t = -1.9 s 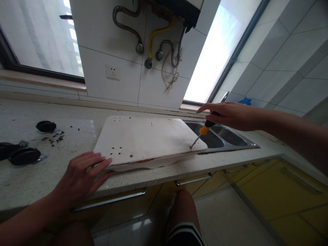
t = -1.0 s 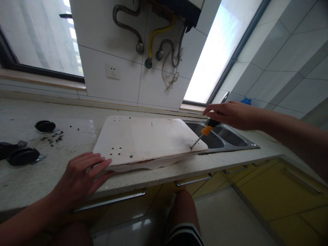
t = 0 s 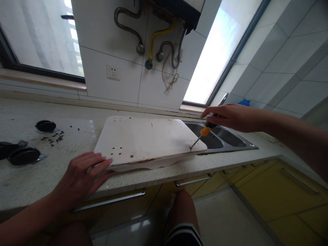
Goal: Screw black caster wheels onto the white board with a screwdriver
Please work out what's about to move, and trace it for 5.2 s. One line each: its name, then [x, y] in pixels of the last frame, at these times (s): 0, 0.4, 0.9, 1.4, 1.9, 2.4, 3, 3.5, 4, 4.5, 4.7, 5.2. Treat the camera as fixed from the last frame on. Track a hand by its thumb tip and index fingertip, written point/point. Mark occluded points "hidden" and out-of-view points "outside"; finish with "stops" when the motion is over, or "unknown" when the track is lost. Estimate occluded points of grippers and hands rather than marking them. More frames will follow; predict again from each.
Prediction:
yellow and black screwdriver: [205, 131] [205, 131] [207, 130] [205, 131] [203, 130] [203, 131] [207, 134] [210, 136] [209, 136] [210, 137] stops
silver screw: [191, 148] [190, 148] [191, 148] [191, 148] [190, 148] [193, 150] [201, 151] [202, 150] [200, 152] stops
left hand: [108, 167]/[110, 162] [107, 167]/[110, 161] [107, 167]/[110, 162] [107, 167]/[110, 162] [108, 167]/[110, 162] [152, 201]/[163, 197] [189, 163]/[193, 153] [190, 163]/[194, 154] stops
right hand: [205, 119]/[203, 120] [201, 121]/[210, 124] [203, 118]/[215, 124] [204, 121]/[206, 124] [201, 121]/[200, 123] [200, 122]/[196, 113] [203, 122]/[197, 114] [220, 108]/[214, 121] [225, 111]/[213, 119] [226, 114]/[216, 121] [240, 112]/[219, 124] [241, 116]/[221, 121]

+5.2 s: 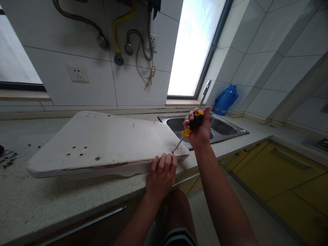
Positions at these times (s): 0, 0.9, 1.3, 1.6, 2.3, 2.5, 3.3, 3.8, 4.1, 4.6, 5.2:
yellow and black screwdriver: [187, 133] [183, 135] [183, 133] [183, 136] [187, 135] [187, 134] [184, 134] [182, 131] [183, 136] [183, 136] [203, 162]
left hand: [173, 165]/[175, 156] [173, 165]/[174, 156] [173, 166]/[174, 156] [172, 166]/[174, 156] [172, 166]/[175, 156] [172, 166]/[175, 156] [172, 166]/[175, 156] [172, 165]/[175, 156] [172, 165]/[174, 156] [172, 165]/[175, 156] [159, 158]/[164, 150]
right hand: [212, 103]/[195, 112] [201, 105]/[187, 119] [202, 103]/[188, 116] [202, 107]/[185, 116] [208, 106]/[193, 116] [207, 104]/[194, 118] [199, 104]/[187, 113] [195, 105]/[187, 110] [199, 105]/[188, 115] [204, 103]/[188, 115] [220, 160]/[220, 165]

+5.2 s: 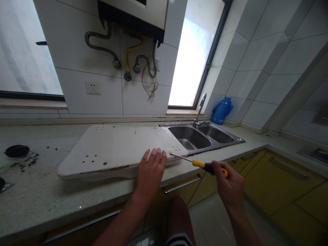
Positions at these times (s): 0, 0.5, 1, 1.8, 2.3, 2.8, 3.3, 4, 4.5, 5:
yellow and black screwdriver: [198, 163] [199, 178] [209, 164] [174, 133] [170, 133] [135, 135] [99, 126] [172, 172] [175, 194] [158, 148]
white board: [126, 147] [125, 148] [126, 148] [122, 148] [121, 148] [121, 148] [126, 146] [124, 148] [118, 151] [112, 154]
left hand: [160, 159]/[165, 152] [158, 159]/[160, 153] [150, 164]/[153, 157] [150, 162]/[153, 157] [150, 162]/[152, 157] [124, 177]/[132, 167] [123, 179]/[132, 174] [120, 172]/[122, 161] unknown
right hand: [211, 161]/[213, 166] [208, 188]/[194, 184] [197, 150]/[191, 166] [163, 126]/[161, 130] [161, 127]/[159, 130] [119, 128]/[117, 135] [71, 127]/[74, 138] [155, 156]/[154, 172] [162, 184]/[161, 173] [149, 140]/[147, 141]

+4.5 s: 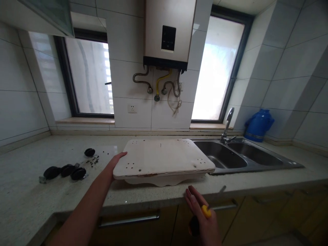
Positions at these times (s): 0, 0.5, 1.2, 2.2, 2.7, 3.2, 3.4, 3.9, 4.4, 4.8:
yellow and black screwdriver: [206, 211] [186, 161] [181, 151] [179, 153] [179, 152] [178, 152] [179, 152] [185, 150] [152, 201] [136, 204]
white board: [154, 159] [149, 162] [151, 159] [149, 157] [148, 157] [146, 156] [145, 156] [137, 154] stops
black caster wheel: [78, 174] [78, 174] [78, 174] [122, 162] [121, 169] stops
right hand: [192, 197]/[189, 187] [177, 153]/[174, 154] [174, 148]/[175, 151] [173, 153]/[176, 152] [173, 154]/[175, 154] [173, 153]/[174, 153] [173, 152]/[175, 152] [180, 147]/[181, 150] [146, 208]/[147, 194] [130, 212]/[130, 198]

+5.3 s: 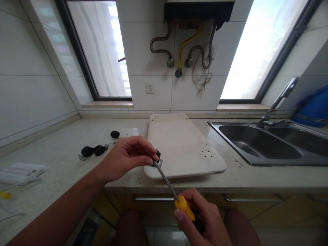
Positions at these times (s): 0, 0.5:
yellow and black screwdriver: [181, 204] [206, 156]
small black screw: [153, 160] [178, 114]
right hand: [174, 207]/[176, 206] [207, 165]/[201, 147]

